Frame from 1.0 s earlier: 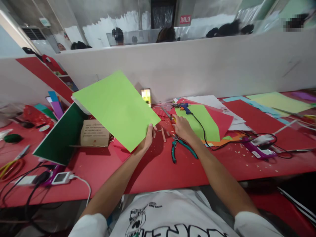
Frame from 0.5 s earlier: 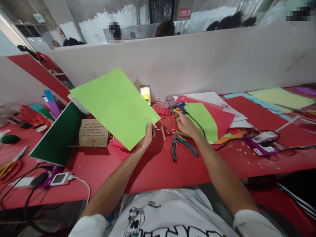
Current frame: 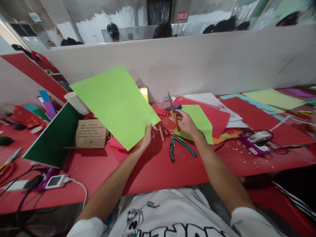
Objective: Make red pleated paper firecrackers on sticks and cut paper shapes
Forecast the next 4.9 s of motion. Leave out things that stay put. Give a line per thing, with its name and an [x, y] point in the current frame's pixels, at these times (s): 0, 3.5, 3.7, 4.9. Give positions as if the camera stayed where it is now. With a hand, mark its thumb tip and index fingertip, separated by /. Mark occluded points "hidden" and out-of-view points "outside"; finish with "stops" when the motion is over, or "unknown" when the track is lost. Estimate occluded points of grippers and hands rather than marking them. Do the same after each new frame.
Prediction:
scissors with red and yellow handles: [174, 113] [158, 142] [158, 142] [184, 112]
right hand: [169, 118]/[171, 112] [169, 141]/[171, 135] [160, 151]/[165, 139] [174, 119]/[176, 113]

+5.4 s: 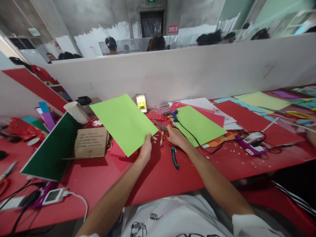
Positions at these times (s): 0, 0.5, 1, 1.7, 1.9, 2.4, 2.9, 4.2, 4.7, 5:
large light green paper sheet: [124, 122] [134, 126] [134, 126] [133, 127] [133, 127] [133, 126] hidden hidden [106, 118] [98, 118]
scissors with red and yellow handles: [165, 130] [167, 122] [166, 121] [166, 124] [165, 125] [165, 125] [165, 126] [167, 119] [166, 133] [163, 136]
left hand: [150, 132]/[154, 139] [156, 136]/[157, 133] [154, 137]/[154, 132] stops
right hand: [165, 135]/[166, 130] [166, 128]/[167, 123] [166, 126]/[166, 121] [167, 129]/[166, 124] [166, 130]/[165, 125] [165, 130]/[165, 125] [165, 130]/[164, 126] [164, 124]/[165, 119] [162, 139]/[162, 139] [159, 143]/[159, 143]

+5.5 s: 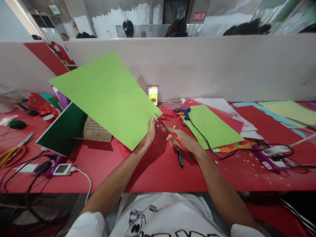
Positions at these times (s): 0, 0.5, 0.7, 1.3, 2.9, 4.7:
large light green paper sheet: [112, 99] [115, 99] [116, 98] [116, 99] [118, 97] [140, 121]
left hand: [154, 115]/[157, 126] [154, 116]/[159, 124] [154, 116]/[159, 124] [154, 116]/[159, 125] [156, 117]/[159, 125] [160, 119]/[162, 127]

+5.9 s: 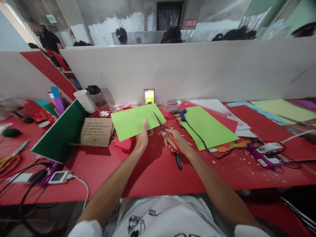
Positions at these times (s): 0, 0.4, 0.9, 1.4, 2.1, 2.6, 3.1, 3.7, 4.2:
large light green paper sheet: [137, 120] [140, 119] [139, 122] [140, 121] [141, 121] [143, 121] stops
left hand: [146, 120]/[150, 133] [149, 122]/[150, 134] [150, 125]/[152, 137] [150, 124]/[151, 137] [152, 123]/[151, 138] [152, 123]/[151, 138] [153, 124]/[152, 138] stops
right hand: [159, 133]/[162, 138] [160, 130]/[162, 139] [160, 130]/[158, 138] [162, 130]/[158, 137] [160, 132]/[159, 138] [164, 130]/[164, 141] [164, 129]/[164, 140] [165, 129]/[165, 141] [162, 129]/[165, 134]

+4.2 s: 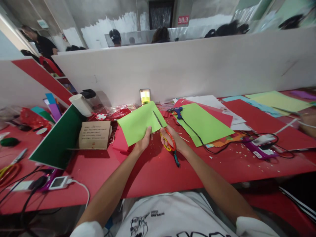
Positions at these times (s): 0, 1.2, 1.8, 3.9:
large light green paper sheet: [141, 122] [139, 122] [140, 123] [166, 125]
scissors with red and yellow handles: [164, 132] [163, 127] [164, 128] [193, 126]
left hand: [150, 125]/[150, 140] [150, 126]/[152, 138] [151, 126]/[152, 139] [158, 133]/[153, 122]
right hand: [157, 128]/[162, 133] [164, 128]/[157, 121] [161, 127]/[157, 122] [191, 125]/[188, 125]

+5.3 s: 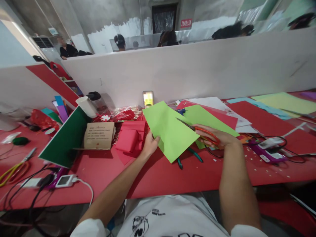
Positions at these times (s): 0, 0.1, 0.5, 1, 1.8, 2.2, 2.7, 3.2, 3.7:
large light green paper sheet: [169, 130] [167, 129] [158, 117] [157, 121] [155, 120] [156, 120] stops
scissors with red and yellow handles: [194, 130] [194, 131] [191, 126] [187, 127] stops
left hand: [161, 136]/[159, 127] [161, 134]/[159, 128] [156, 129]/[155, 125] [154, 129]/[153, 125] [152, 129]/[151, 124] [153, 129]/[152, 126] stops

